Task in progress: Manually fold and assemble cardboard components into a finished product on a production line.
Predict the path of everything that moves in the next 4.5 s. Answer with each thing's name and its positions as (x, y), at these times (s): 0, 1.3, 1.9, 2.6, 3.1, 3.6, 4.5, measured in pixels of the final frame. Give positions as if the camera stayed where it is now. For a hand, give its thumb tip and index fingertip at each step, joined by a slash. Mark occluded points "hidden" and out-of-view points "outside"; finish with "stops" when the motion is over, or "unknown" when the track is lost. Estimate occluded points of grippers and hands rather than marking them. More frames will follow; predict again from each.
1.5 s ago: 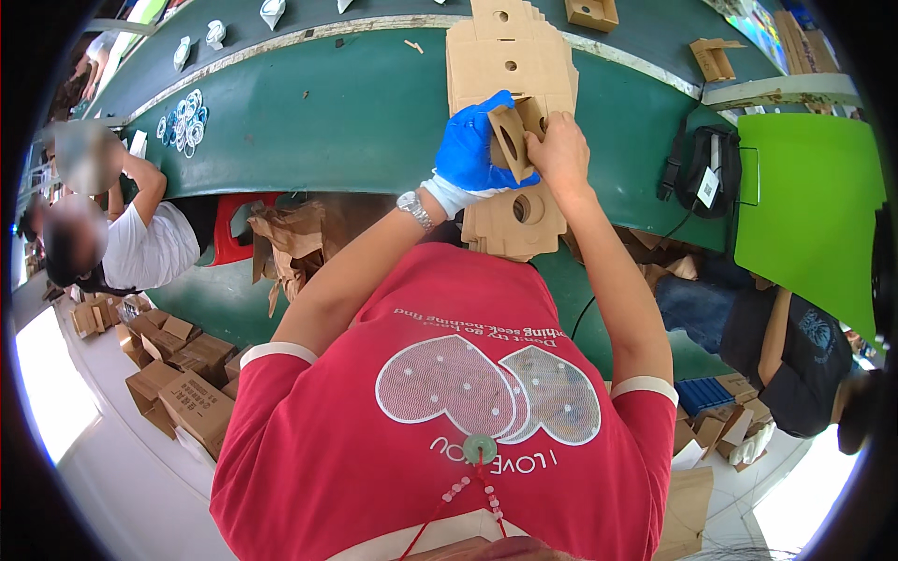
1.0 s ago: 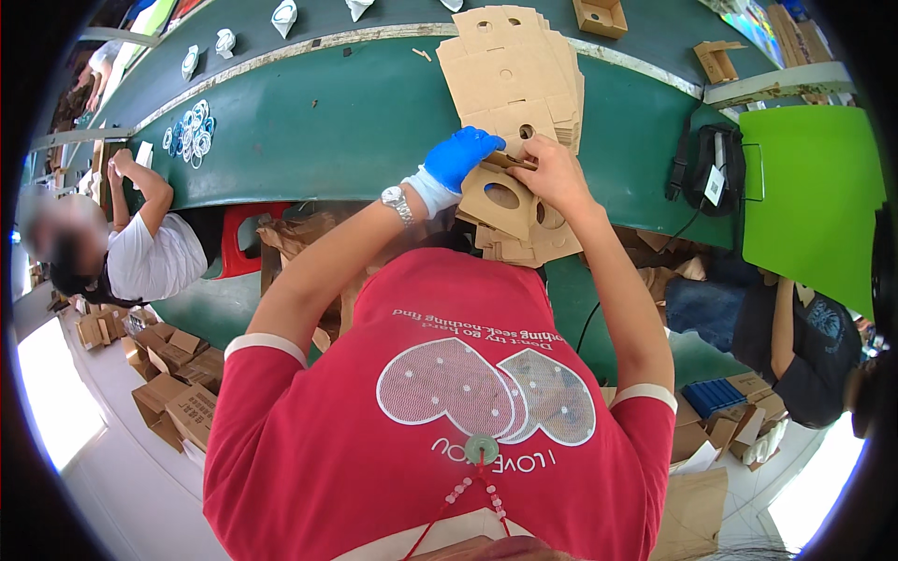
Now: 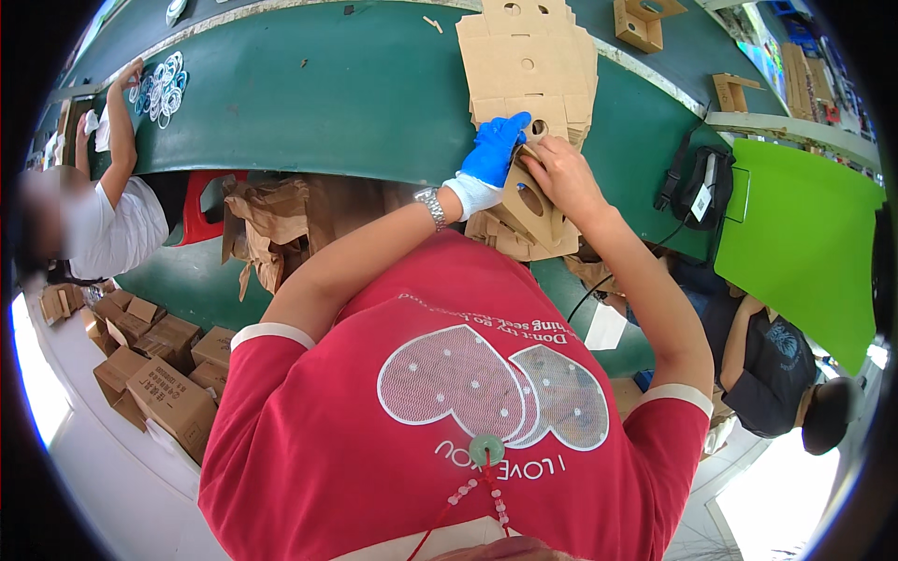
brown cardboard box with round holes: (528, 199) (558, 196) (761, 125) stops
die-cut cardboard box blank: (532, 90) (532, 90) (532, 90) (548, 134) (608, 143) (594, 248) (567, 274)
left hand: (514, 146)/(529, 118) (516, 195)/(506, 156) outside (522, 228)/(488, 192) (564, 206)/(563, 206) (578, 174)/(591, 158) (551, 210)/(527, 137)
right hand: (527, 160)/(530, 152) (559, 172)/(571, 156) (544, 201)/(580, 187) (540, 231)/(564, 205) (577, 204)/(570, 207) (659, 197)/(575, 204) (562, 229)/(569, 169)

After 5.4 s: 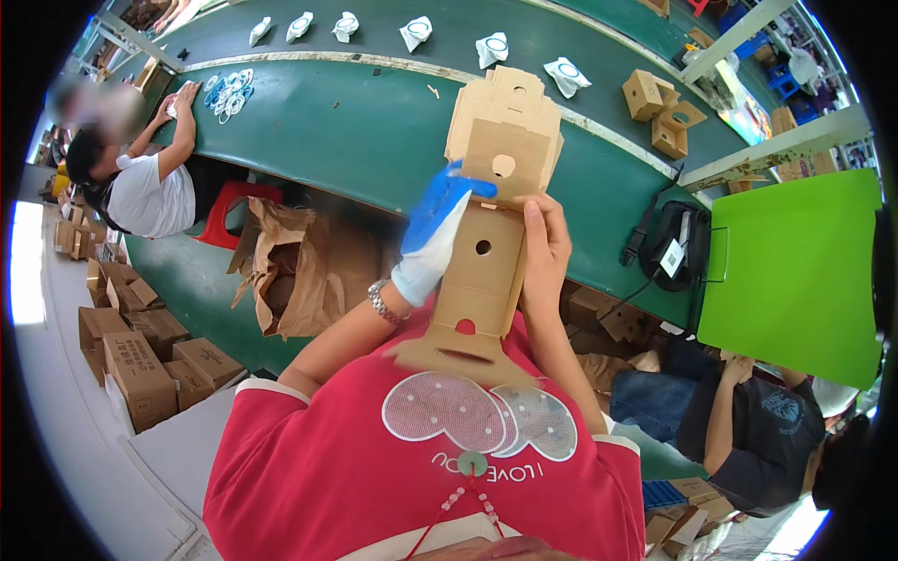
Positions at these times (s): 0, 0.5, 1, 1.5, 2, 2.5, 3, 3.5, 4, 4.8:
die-cut cardboard box blank: (484, 252) (486, 267) (482, 276) (489, 272) (476, 255) (468, 190) (484, 160) (512, 250) (498, 266) (455, 217)
left hand: (470, 196)/(485, 189) (465, 203)/(488, 202) (495, 237)/(499, 211) (487, 226)/(477, 211) (486, 166)/(501, 152) (478, 237)/(475, 186) (450, 153)/(494, 140) (488, 242)/(499, 216) (474, 231)/(475, 202) (443, 173)/(445, 154)
right hand: (526, 209)/(517, 202) (543, 202)/(522, 220) (504, 231)/(517, 222) (515, 231)/(520, 218) (542, 206)/(549, 201) (489, 202)/(484, 191) (541, 203)/(534, 179) (547, 253)/(525, 240) (545, 232)/(528, 231) (483, 194)/(490, 185)

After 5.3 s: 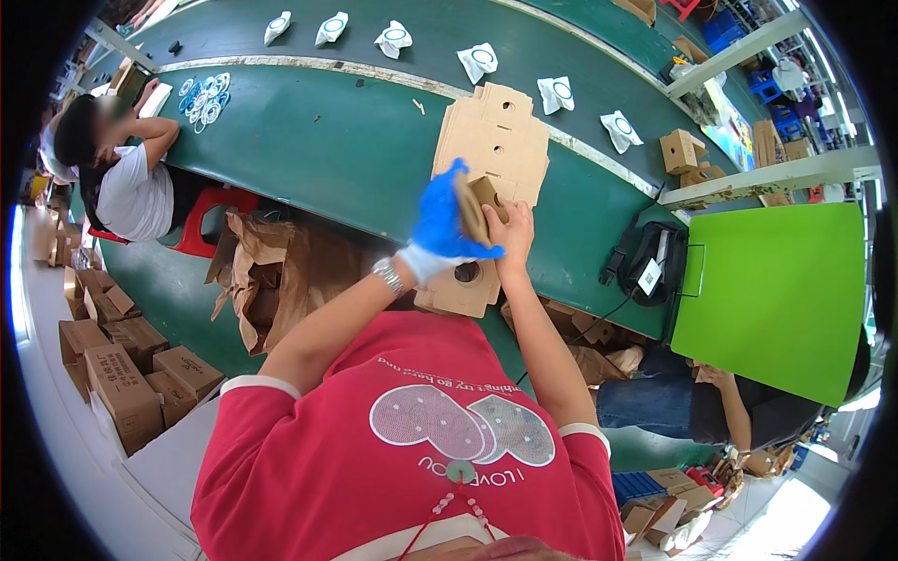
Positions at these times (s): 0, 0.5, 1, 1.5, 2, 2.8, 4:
die-cut cardboard box blank: (478, 210) (476, 204) (471, 209) (468, 214) (474, 222) (464, 130) (527, 58)
left hand: (496, 250)/(465, 172) (491, 242)/(475, 179) (469, 246)/(468, 186) (462, 216)/(488, 186) (472, 213)/(473, 191) (427, 146)/(430, 146) (470, 240)/(457, 226)
right hand: (486, 207)/(501, 199) (490, 212)/(502, 209) (480, 209)/(495, 209) (482, 209)/(497, 211) (492, 225)/(499, 208) (495, 192)/(522, 186) (481, 240)/(490, 246)

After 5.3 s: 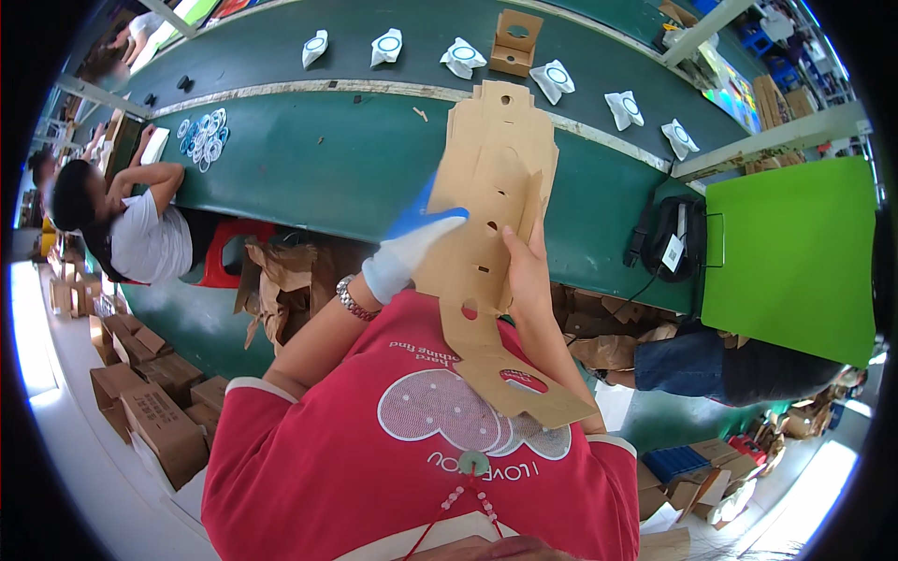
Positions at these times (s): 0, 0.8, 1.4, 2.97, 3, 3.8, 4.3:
die-cut cardboard box blank: (487, 252) (480, 267) (470, 290) (479, 236) (478, 236) (469, 268) (466, 279)
left hand: (458, 229)/(448, 183) (462, 218)/(465, 200) (458, 230)/(470, 227) (447, 215)/(463, 215) (441, 214)/(460, 212) (434, 231)/(451, 231) (471, 223)/(475, 207)
right hand: (504, 233)/(527, 198) (522, 225)/(506, 221) (489, 253)/(491, 235) (531, 223)/(495, 208) (528, 227)/(494, 212) (516, 245)/(499, 241) (479, 243)/(484, 227)

